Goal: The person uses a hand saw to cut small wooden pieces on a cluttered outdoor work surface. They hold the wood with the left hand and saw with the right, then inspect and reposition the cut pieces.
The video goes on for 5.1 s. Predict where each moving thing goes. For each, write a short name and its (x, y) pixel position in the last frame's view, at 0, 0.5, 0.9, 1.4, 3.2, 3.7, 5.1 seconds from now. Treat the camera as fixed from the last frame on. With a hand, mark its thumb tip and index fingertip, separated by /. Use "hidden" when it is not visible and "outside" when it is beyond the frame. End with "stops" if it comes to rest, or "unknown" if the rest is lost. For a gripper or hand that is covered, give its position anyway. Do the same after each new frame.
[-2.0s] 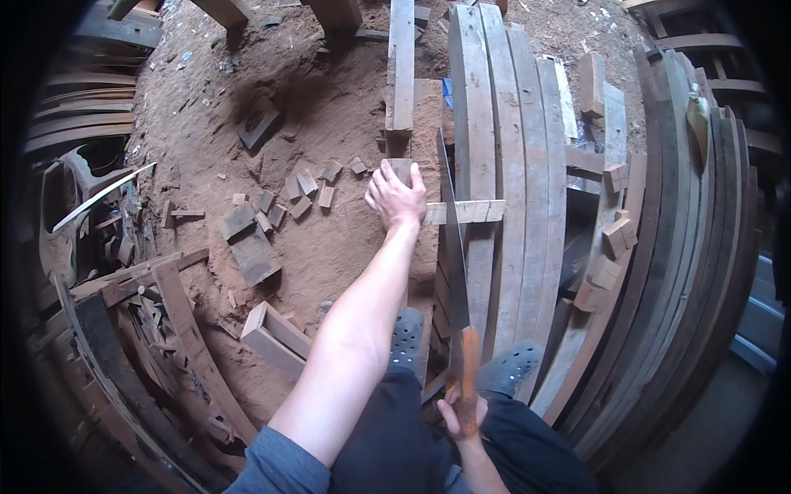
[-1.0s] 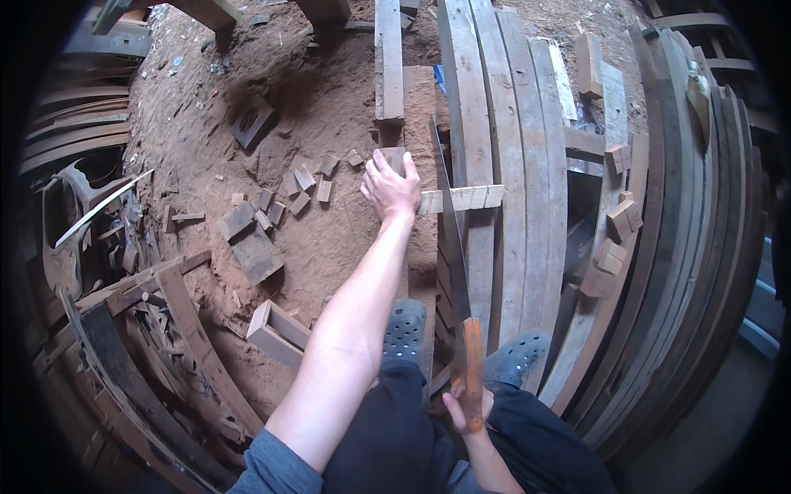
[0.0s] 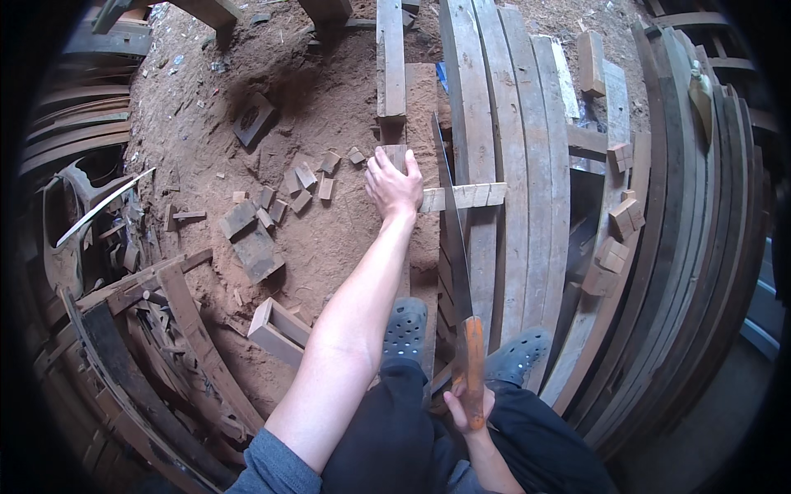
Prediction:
hand saw with orange handle: (461, 287) (461, 286) (461, 286) (460, 285) (482, 334) (470, 286) (471, 308)
pale wood strip with saw cuts: (465, 196) (464, 196) (464, 196) (463, 197) (471, 199) (467, 176) (470, 196)
left hand: (409, 152)/(375, 149) (410, 153)/(374, 150) (408, 152)/(374, 149) (408, 152)/(374, 148) (414, 172)/(375, 160) (413, 163)/(374, 156) (409, 164)/(375, 155)
right hand: (447, 394)/(457, 395) (447, 393)/(457, 395) (446, 392)/(457, 395) (447, 392)/(457, 395) (474, 440)/(484, 434) (459, 411)/(472, 417) (457, 425)/(471, 430)

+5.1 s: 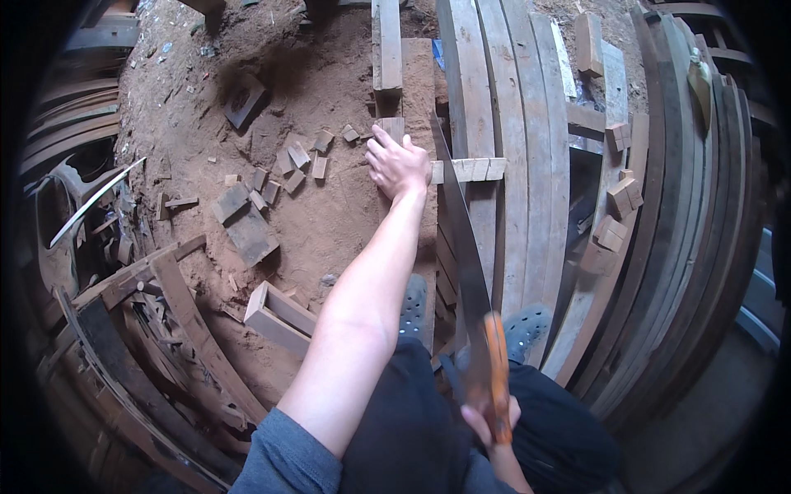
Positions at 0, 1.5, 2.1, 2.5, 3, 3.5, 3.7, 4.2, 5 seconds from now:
hand saw with orange handle: (472, 284) (470, 279) (468, 260) (464, 241) (467, 260) (474, 272) (475, 292) (472, 278) (483, 315)
right hand: (461, 405)/(475, 410) (463, 407)/(475, 406) (460, 397)/(473, 396) (457, 383)/(471, 387) (461, 394)/(475, 392) (467, 404)/(480, 402) (472, 417)/(483, 411) (470, 407)/(483, 405) (472, 434)/(485, 430)

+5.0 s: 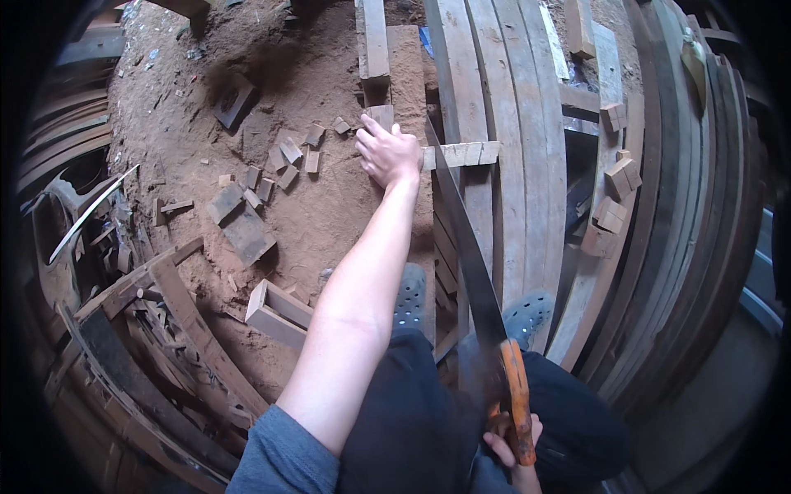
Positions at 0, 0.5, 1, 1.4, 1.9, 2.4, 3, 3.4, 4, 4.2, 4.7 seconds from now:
hand saw with orange handle: (483, 303) (471, 279) (466, 265) (469, 289) (462, 248) (461, 234) (481, 302) (473, 276) (476, 289) (465, 258) (480, 293)
right hand: (478, 425)/(490, 420) (471, 411)/(480, 404) (473, 404)/(479, 401) (463, 418)/(472, 411) (463, 391)/(474, 392) (463, 385)/(479, 386) (474, 431)/(484, 417) (473, 410)/(485, 408) (472, 423)/(482, 408) (469, 397)/(482, 397) (478, 425)/(489, 412)

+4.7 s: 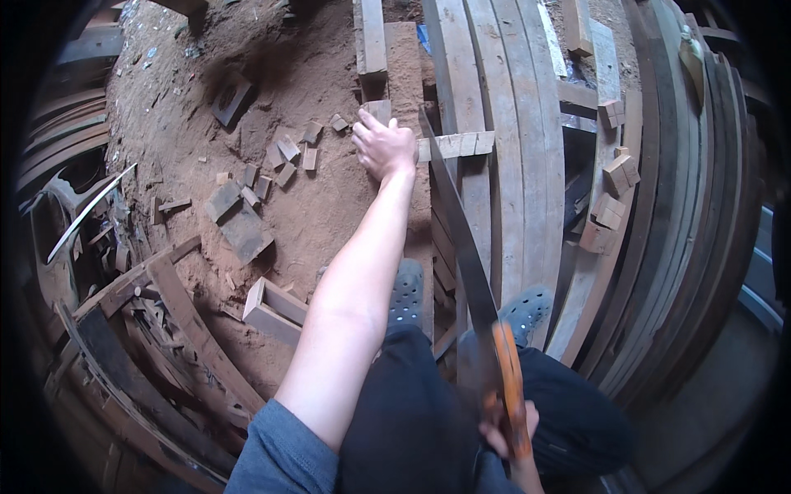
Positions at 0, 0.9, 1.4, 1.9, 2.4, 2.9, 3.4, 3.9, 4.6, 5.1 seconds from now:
hand saw with orange handle: (478, 288) (478, 252) (481, 250) (469, 262) (484, 303) (482, 302) (478, 287) (472, 272) (475, 283) (481, 302)
right hand: (478, 422)/(489, 409) (485, 384)/(499, 385) (491, 376)/(507, 377) (469, 395)/(484, 394) (478, 430)/(491, 425) (483, 432)/(495, 429) (475, 418)/(487, 411) (476, 413)/(487, 405) (474, 419)/(484, 409) (474, 437)/(486, 423)

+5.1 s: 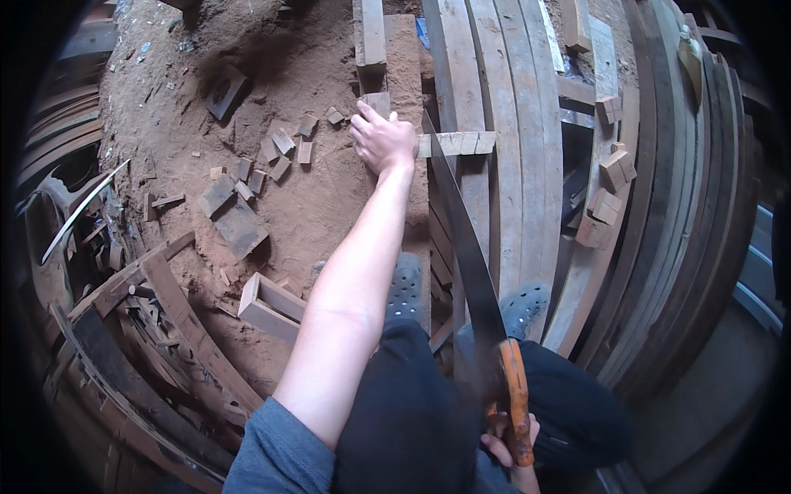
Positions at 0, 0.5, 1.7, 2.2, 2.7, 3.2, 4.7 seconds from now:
hand saw with orange handle: (481, 296) (469, 271) (549, 162) (670, 118) (606, 190) (597, 197) (591, 204)
pale wood strip with saw cuts: (459, 143) (459, 154) (431, 135) (454, 124) (462, 141) (467, 155) (465, 147)
left hand: (393, 115)/(356, 106) (394, 119)/(357, 107) (395, 118)/(359, 105) (407, 109)/(369, 96) (414, 161)/(419, 145) (421, 173)/(435, 154) (451, 168)/(421, 162)
right hand: (476, 432)/(487, 418) (468, 411)/(483, 411) (674, 263)/(676, 240) (733, 346)/(744, 276) (609, 311)/(622, 311) (594, 313)/(605, 314) (586, 316)/(598, 316)

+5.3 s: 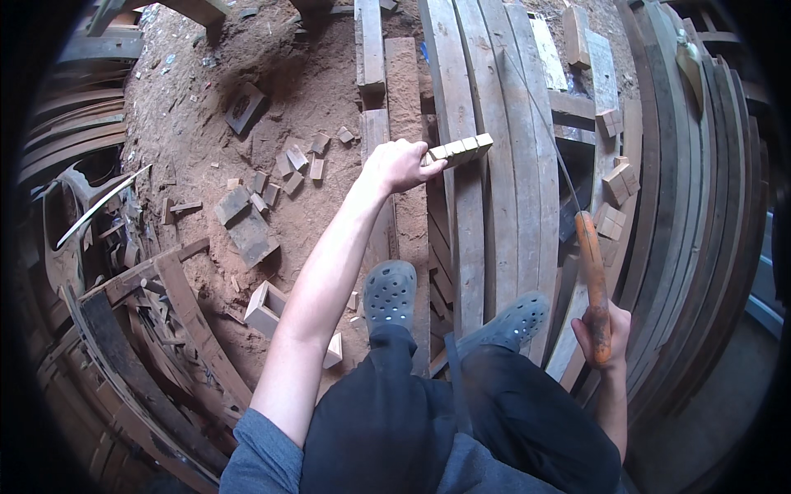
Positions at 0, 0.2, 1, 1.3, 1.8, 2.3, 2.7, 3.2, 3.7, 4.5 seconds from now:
hand saw with orange handle: (576, 201) (574, 201) (573, 203) (573, 204) (537, 197) (526, 178) (524, 168) stops
pale wood strip with saw cuts: (457, 152) (456, 153) (453, 161) (455, 151) (469, 178) (508, 201) (528, 230) (526, 250) (535, 254) (534, 248)
short wood offcut: hidden hidden hidden hidden hidden hidden (483, 233) (482, 248) (486, 207) (450, 195)
left hand: (445, 163)/(416, 165) (444, 167)/(417, 168) (437, 182)/(414, 165) (439, 179)/(415, 171) (452, 197)/(421, 187) (476, 237)/(471, 210) (490, 267)/(495, 231) (487, 277)/(484, 253) (495, 228)/(478, 200) (441, 178)/(434, 180)
right hand: (575, 322)/(587, 315) (575, 322)/(586, 314) (571, 324)/(583, 318) (570, 324)/(583, 323) (538, 317)/(546, 305) (537, 303)/(532, 286) (565, 243)/(563, 223) (563, 240)/(556, 234) (569, 245)/(553, 250) (554, 264)/(558, 258)

